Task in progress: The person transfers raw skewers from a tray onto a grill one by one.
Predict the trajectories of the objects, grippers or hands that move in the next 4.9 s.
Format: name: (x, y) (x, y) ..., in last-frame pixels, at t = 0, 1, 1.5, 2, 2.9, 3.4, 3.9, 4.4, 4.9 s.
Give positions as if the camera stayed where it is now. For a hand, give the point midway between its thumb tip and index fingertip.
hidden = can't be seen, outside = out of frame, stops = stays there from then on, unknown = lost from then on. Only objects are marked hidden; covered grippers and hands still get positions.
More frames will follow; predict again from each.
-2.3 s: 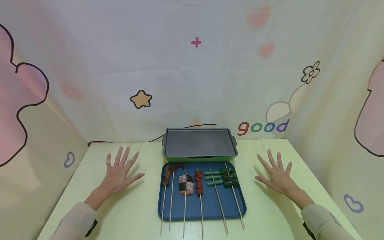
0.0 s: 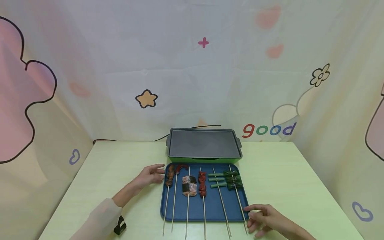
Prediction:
dark green pepper skewer: (233, 179) (233, 180) (233, 179) (231, 166) (230, 141) stops
right hand: (243, 206) (244, 216) (246, 218) (242, 207) (235, 172) (236, 168) (234, 168) (238, 181) (236, 205)

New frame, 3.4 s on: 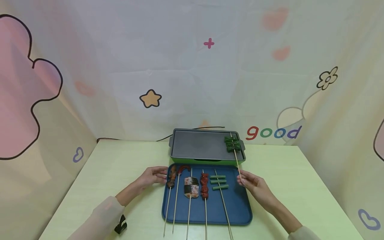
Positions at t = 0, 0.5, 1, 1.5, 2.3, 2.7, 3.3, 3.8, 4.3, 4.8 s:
green bean skewer: (218, 182) (218, 182) (218, 182) (218, 182) (218, 182) (219, 181) (219, 178) (211, 177) (210, 161) (212, 143)
right hand: (239, 170) (237, 171) (241, 184) (238, 208) (230, 221) (229, 220) (229, 223) (230, 224) (224, 206) (220, 182)

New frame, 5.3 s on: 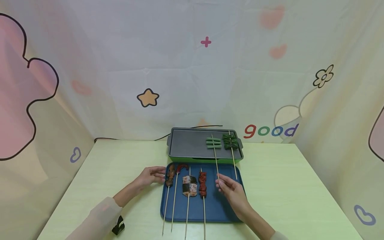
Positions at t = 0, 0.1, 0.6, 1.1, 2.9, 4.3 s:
red meat skewer: (203, 185) (203, 185) (203, 185) (203, 185) (203, 185) (203, 176)
right hand: (219, 174) (219, 173) (220, 172) (222, 179) (205, 227) (210, 220)

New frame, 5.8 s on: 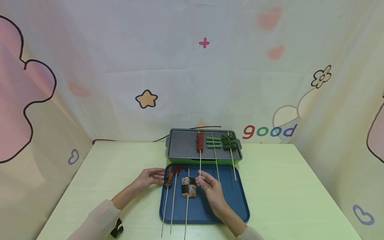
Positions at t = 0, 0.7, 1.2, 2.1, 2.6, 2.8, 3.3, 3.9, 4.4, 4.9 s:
brown meat skewer: (169, 177) (169, 177) (169, 177) (169, 177) (169, 177) (169, 177) (169, 177) (169, 177) (170, 178) (159, 168)
left hand: (168, 172) (168, 172) (168, 172) (169, 172) (168, 172) (167, 174) (165, 197) (167, 213) (167, 214) (162, 208)
right hand: (200, 171) (206, 167) (206, 172) (239, 183) (240, 174) stops

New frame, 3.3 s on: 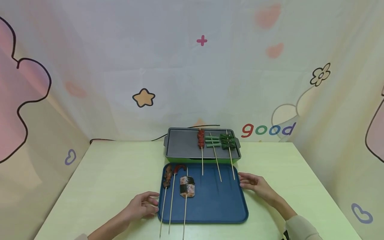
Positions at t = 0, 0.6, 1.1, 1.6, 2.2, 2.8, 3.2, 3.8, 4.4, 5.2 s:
brown meat skewer: (167, 177) (167, 177) (168, 178) (157, 168) (163, 146) (173, 139) stops
left hand: (164, 197) (166, 213) (165, 214) (160, 208) (168, 182) (174, 167) (174, 166) (175, 166) (171, 187) (173, 217)

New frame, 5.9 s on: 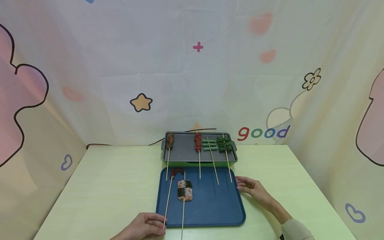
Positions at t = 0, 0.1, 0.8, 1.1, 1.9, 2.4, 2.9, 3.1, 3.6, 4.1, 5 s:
curved red sausage skewer: (174, 173) (174, 173) (179, 163) (180, 154) (180, 134) (177, 137) stops
left hand: (170, 219) (170, 220) (171, 219) (176, 209) (180, 177) (179, 165) (178, 164) (178, 166) (178, 169) (177, 182) (186, 226)

